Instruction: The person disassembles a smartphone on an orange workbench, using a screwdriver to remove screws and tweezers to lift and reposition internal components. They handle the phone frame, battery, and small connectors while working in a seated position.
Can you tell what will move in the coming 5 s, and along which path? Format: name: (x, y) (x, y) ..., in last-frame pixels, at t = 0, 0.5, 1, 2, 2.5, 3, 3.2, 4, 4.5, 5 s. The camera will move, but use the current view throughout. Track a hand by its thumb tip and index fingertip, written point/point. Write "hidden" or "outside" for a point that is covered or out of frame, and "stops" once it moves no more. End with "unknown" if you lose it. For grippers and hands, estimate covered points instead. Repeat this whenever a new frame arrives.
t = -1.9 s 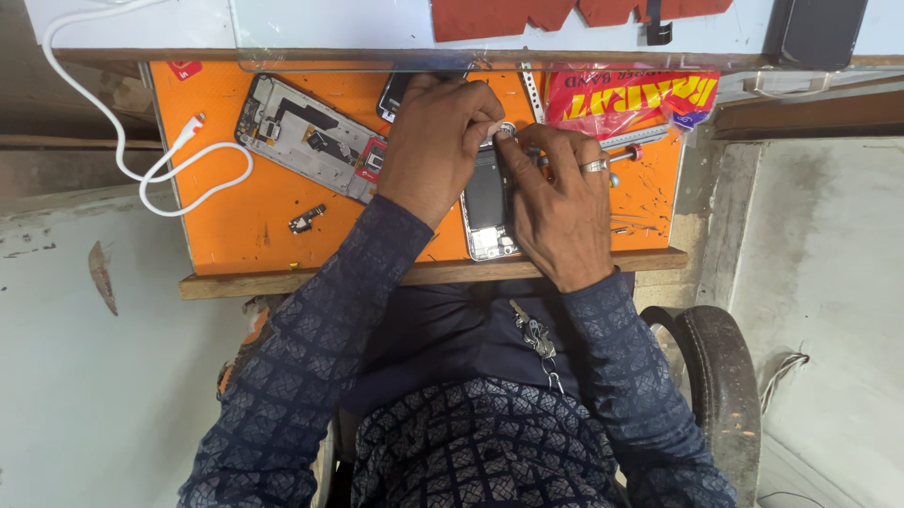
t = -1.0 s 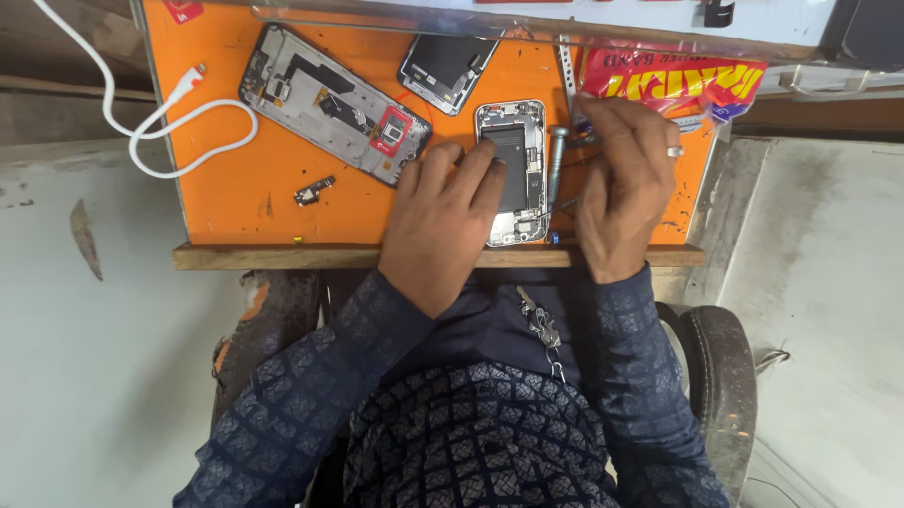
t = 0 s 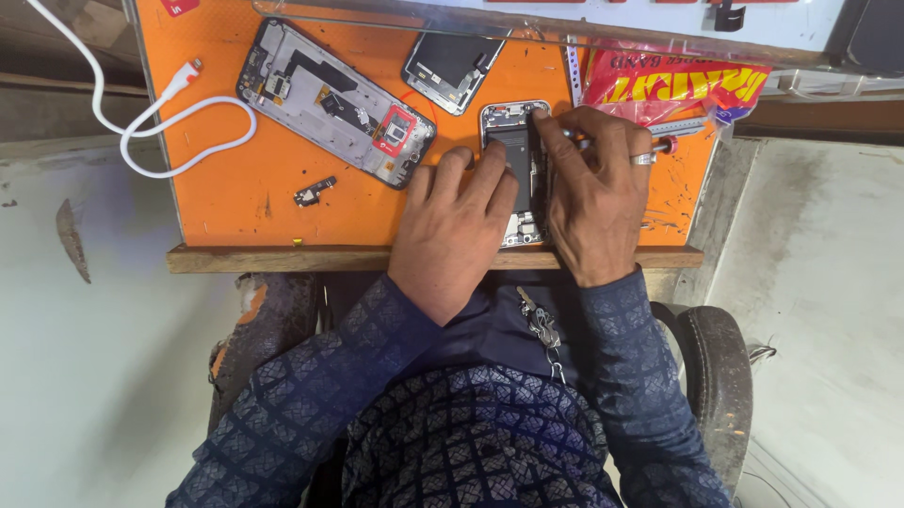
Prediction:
small silver phone component: hidden hidden hidden (360, 114) (365, 127) hidden hidden hidden (533, 171) (548, 172)
left hand: (498, 208)/(501, 176) (498, 208)/(496, 180) (472, 212)/(482, 161) (348, 133)/(347, 107) (352, 128)/(350, 113) (354, 133)/(352, 126) (340, 128)/(341, 112) (361, 119)/(356, 118) (521, 168)/(520, 156) (537, 172)/(531, 157)
right hand: (562, 150)/(538, 114) (552, 137)/(527, 118) (557, 140)/(528, 123) (558, 150)/(526, 126) (589, 152)/(553, 102) (608, 144)/(605, 93) (606, 151)/(604, 94) (601, 136)/(601, 101) (538, 186)/(551, 156) (557, 181)/(565, 170)

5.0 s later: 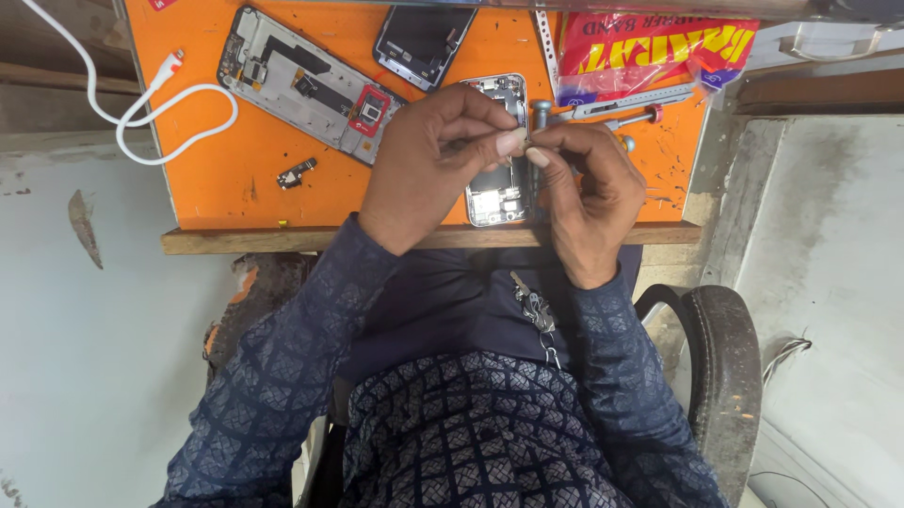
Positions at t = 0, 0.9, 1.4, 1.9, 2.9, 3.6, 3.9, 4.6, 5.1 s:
small silver phone component: (525, 141) (508, 141) (501, 82) (494, 80) hidden hidden hidden hidden hidden
left hand: (513, 140)/(508, 126) (498, 139)/(487, 129) (473, 130)/(471, 106) (468, 134)/(479, 78) (472, 132)/(481, 76) (475, 131)/(486, 71) (478, 129)/(487, 72) (475, 130)/(489, 75) (476, 130)/(497, 78)
right hand: (537, 150)/(544, 139) (522, 146)/(524, 134) (527, 87)/(521, 76) (525, 84)/(515, 67) (529, 124)/(511, 81) (532, 117)/(515, 80) (552, 114)/(534, 81) (582, 108)/(566, 60) (556, 126)/(538, 87)

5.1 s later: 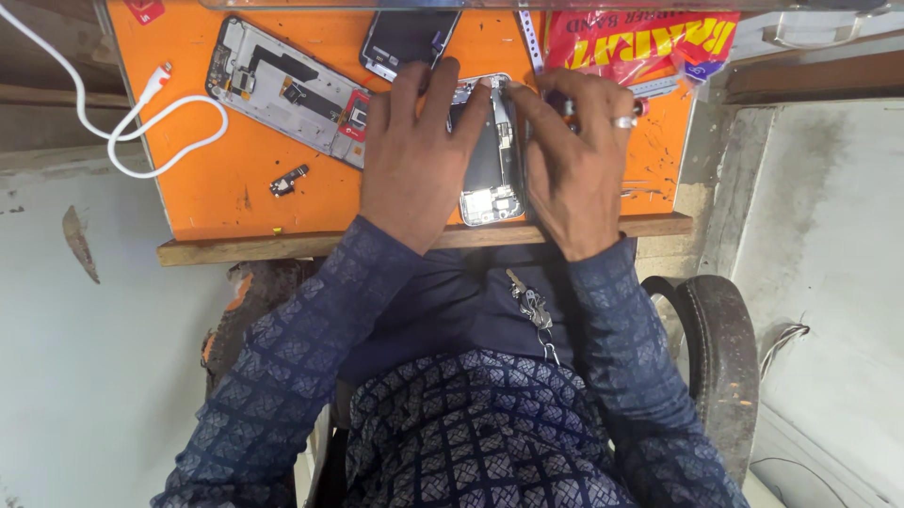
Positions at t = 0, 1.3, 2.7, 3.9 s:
right hand: (537, 127)/(517, 91) (518, 116)/(503, 89) (522, 95)/(498, 77) (522, 93)/(500, 76)

